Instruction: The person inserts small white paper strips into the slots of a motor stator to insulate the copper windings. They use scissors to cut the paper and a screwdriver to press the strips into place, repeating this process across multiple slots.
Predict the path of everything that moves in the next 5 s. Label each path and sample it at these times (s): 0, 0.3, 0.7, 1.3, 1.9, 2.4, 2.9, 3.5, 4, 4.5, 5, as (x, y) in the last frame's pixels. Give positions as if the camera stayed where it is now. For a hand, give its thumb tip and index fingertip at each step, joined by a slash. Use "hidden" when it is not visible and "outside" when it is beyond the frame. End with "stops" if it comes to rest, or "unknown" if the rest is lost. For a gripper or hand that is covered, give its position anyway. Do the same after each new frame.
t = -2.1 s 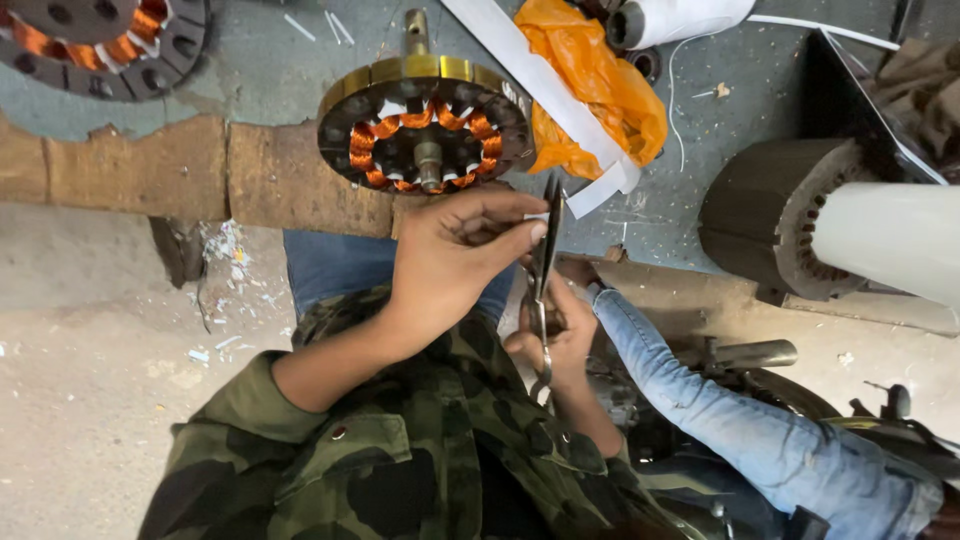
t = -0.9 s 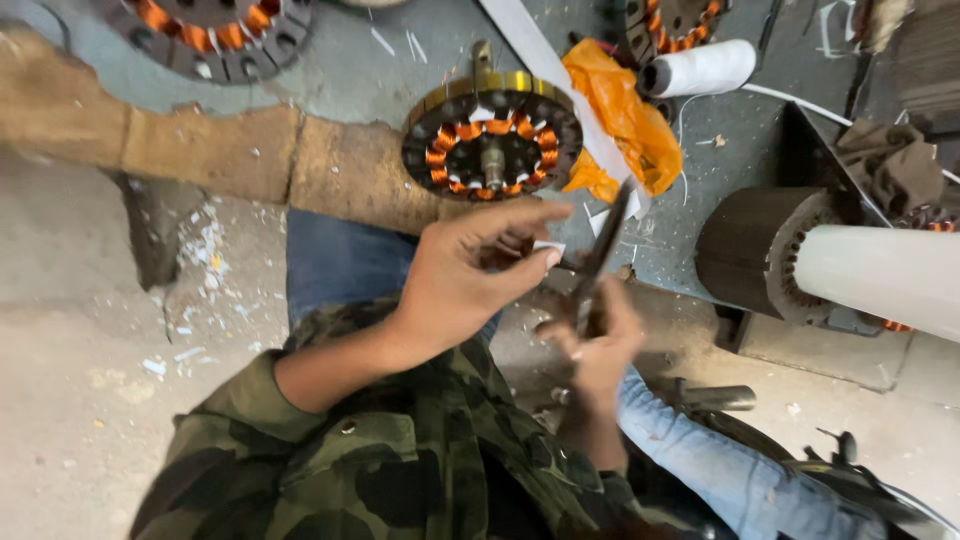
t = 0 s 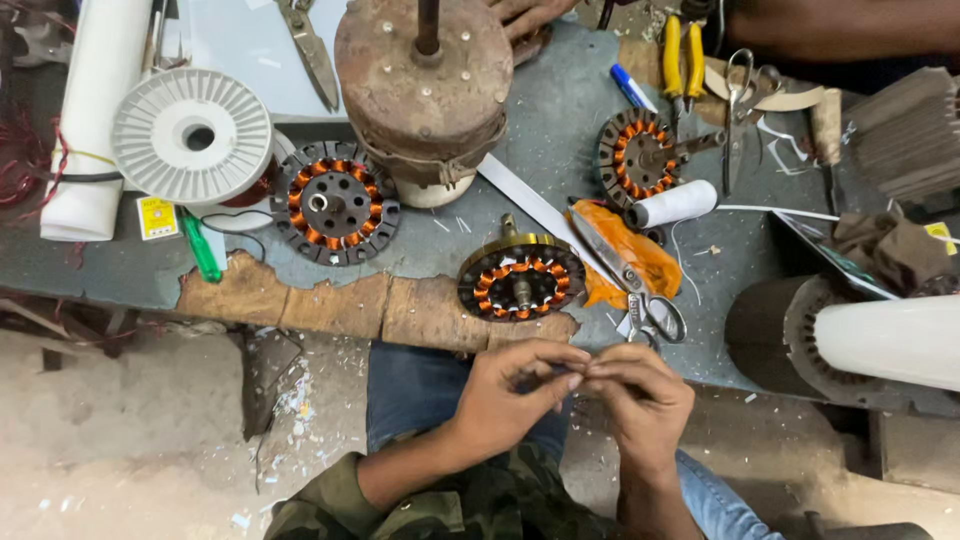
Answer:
copper-wound stator with yellow rim and shaft: (521, 279) (522, 275) (525, 304) (539, 332) stops
small white paper piece: (585, 370) (611, 345) (599, 355) (553, 362) (554, 365) (561, 364) (557, 364) hidden hidden hidden hidden
left hand: (575, 384)/(581, 354) (516, 287)/(455, 209) (524, 335)/(522, 279) (526, 372)/(530, 320) (532, 370)/(538, 325) (536, 367)/(543, 321) (530, 368)/(539, 323) (533, 367)/(540, 324) (533, 364)/(540, 319) stops
right hand: (597, 377)/(596, 365) (620, 348)/(626, 335) (600, 355)/(619, 360) (551, 372)/(556, 367) (564, 382)/(557, 370) (555, 379)/(554, 362) (558, 374)/(553, 358) (567, 378)/(557, 354) (574, 376)/(559, 343) (573, 365)/(561, 337) (575, 376)/(560, 347)

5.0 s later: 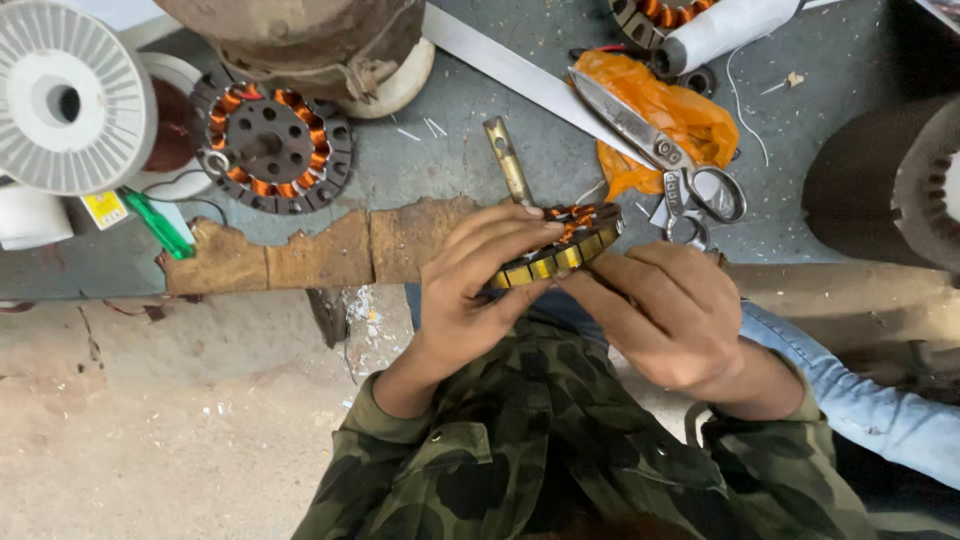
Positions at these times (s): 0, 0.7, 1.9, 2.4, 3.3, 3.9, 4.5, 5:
copper-wound stator with yellow rim and shaft: (549, 251) (549, 292) (550, 241) (548, 279) (560, 286) (562, 255) (549, 233) (518, 209)
left hand: (555, 281)/(552, 229) (553, 325)/(536, 263) (561, 271)/(540, 201) (571, 317)/(554, 258) (562, 319)/(566, 266) (541, 274)/(533, 210) (547, 271)/(546, 210) (525, 237)/(513, 187)
right hand: (598, 294)/(573, 269) (569, 296)/(578, 274) (586, 240)/(587, 250) (581, 282)/(595, 254) (562, 299)/(601, 275) (569, 280)/(625, 225) (585, 228)/(591, 237) (556, 221)/(553, 213)

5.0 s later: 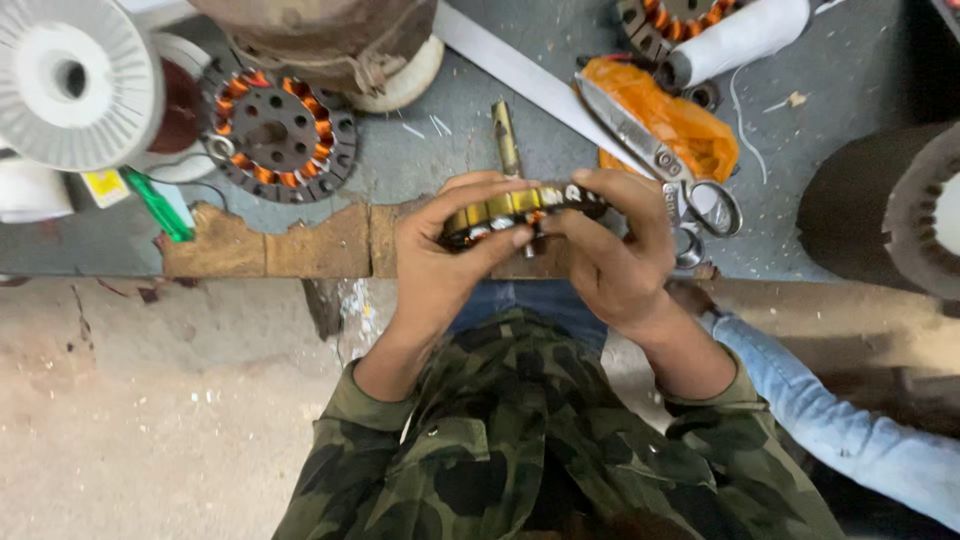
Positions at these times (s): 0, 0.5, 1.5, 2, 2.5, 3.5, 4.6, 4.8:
copper-wound stator with yellow rim and shaft: (522, 210) (507, 193) (514, 188) stops
large steel scissors: (667, 164) (667, 164) (719, 192) (728, 239) (769, 270) (636, 315) (639, 323) (639, 326)
short white paper strip: hidden hidden (655, 235) (673, 275) (665, 257) (683, 251) (694, 206) (694, 206)
left hand: (527, 238)/(518, 187) (493, 192)/(468, 134) (614, 286)/(641, 257) (641, 310)/(659, 287) (628, 275)/(635, 249) (648, 260)/(649, 224) stops
right hand: (560, 224)/(556, 216) (699, 218)/(705, 182) (735, 271)/(762, 234) (671, 299)/(718, 233) (688, 290)/(754, 262) (595, 365)/(623, 288) stops

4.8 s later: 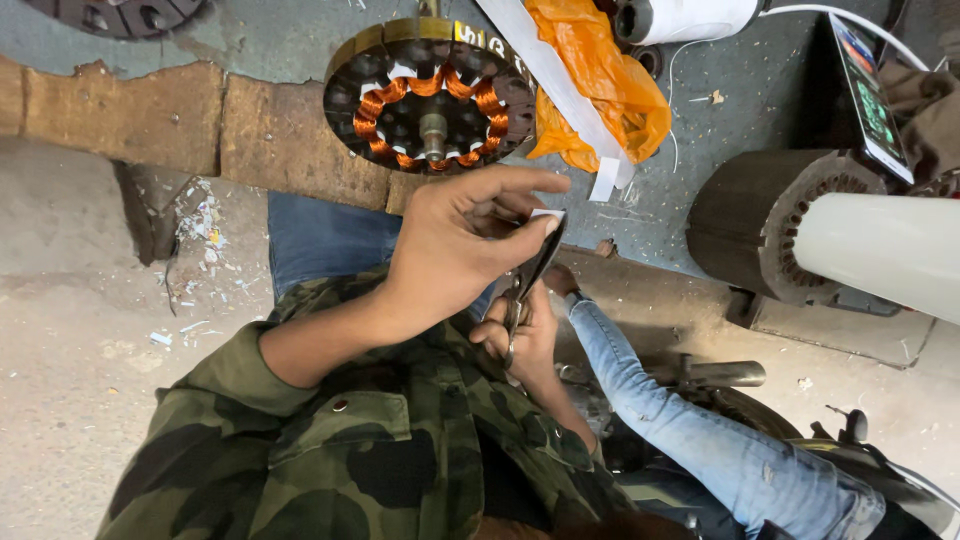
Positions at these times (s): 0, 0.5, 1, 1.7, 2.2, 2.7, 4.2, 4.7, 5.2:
copper-wound stator with yellow rim and shaft: (430, 98) (430, 98) (430, 98) (430, 98) (430, 98) (427, 99) (437, 199) (443, 187) (445, 188)
large steel scissors: (519, 295) (523, 295) (527, 294) (595, 130) (599, 140) stops
small white paper piece: (547, 214) (549, 222) (545, 226) (480, 244) (497, 247) (535, 218) (465, 231) (467, 217) (470, 217)
left hand: (550, 223)/(561, 183) (552, 234)/(561, 191) (547, 235)/(561, 191) (465, 244)/(485, 225) (476, 255)/(482, 219) (418, 104)/(417, 32) (426, 238)/(442, 177) (440, 225)/(450, 166) (428, 226)/(447, 167)
right hand: (472, 329)/(515, 257) (472, 327)/(514, 264) (483, 322)/(517, 265) (596, 210)/(627, 109) (510, 250)/(511, 240) (539, 231)/(556, 212) (486, 238)/(479, 234) (466, 238)/(475, 224) (464, 227)/(467, 212)

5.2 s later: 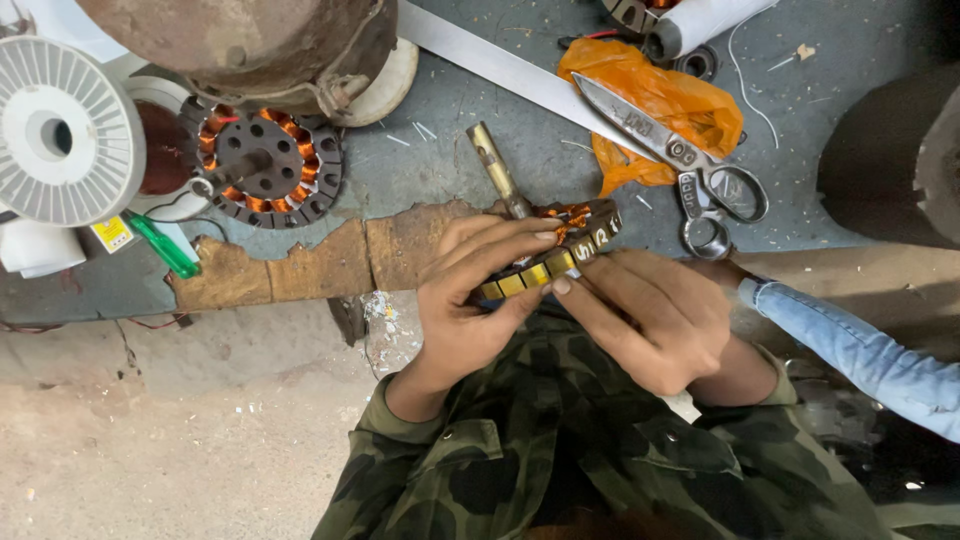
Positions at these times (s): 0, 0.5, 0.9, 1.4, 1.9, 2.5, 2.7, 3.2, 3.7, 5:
copper-wound stator with yellow rim and shaft: (546, 252) (550, 251) (548, 248) (544, 250) (541, 247) (559, 292) (557, 305) (551, 308) (557, 298) (547, 248)
left hand: (542, 287)/(542, 235) (550, 280)/(546, 230) (555, 268)/(544, 217) (550, 267)/(540, 218) (547, 270)/(540, 219) (575, 339)/(537, 256) (571, 334)/(549, 277) (566, 338)/(544, 284) (573, 338)/(550, 274) (554, 276)/(540, 219)
right hand: (571, 283)/(568, 274) (597, 293)/(576, 266) (599, 299)/(577, 265) (583, 284)/(568, 262) (592, 284)/(570, 256) (591, 320)/(595, 277) (573, 308)/(584, 291) (563, 323)/(582, 292) (579, 323)/(597, 286) (680, 407)/(745, 337)

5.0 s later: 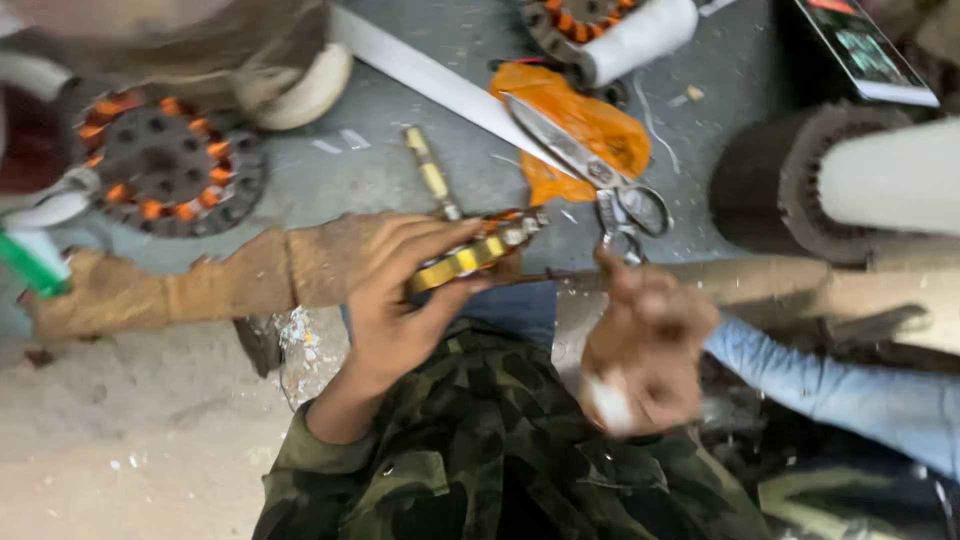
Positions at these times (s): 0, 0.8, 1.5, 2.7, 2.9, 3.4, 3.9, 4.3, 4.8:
black-handled screwdriver: (588, 273) (588, 273) (588, 273) (631, 288) (604, 254) (651, 270) (581, 275) (565, 338) (641, 331)
left hand: (482, 282)/(468, 226) (510, 359)/(433, 318) (477, 296)/(476, 235) (492, 278)/(482, 219) (498, 280)/(482, 220) (504, 281)/(491, 219) (507, 282)/(495, 218) (512, 285)/(497, 224) (491, 277)/(482, 233)
right hand: (599, 397)/(650, 328) (505, 302)/(536, 267) (671, 181)/(668, 156) (686, 269)/(721, 248) (611, 232)/(667, 209) (665, 242)/(731, 209) (607, 224)/(674, 193) (569, 275)/(643, 294) (660, 318)/(729, 293)

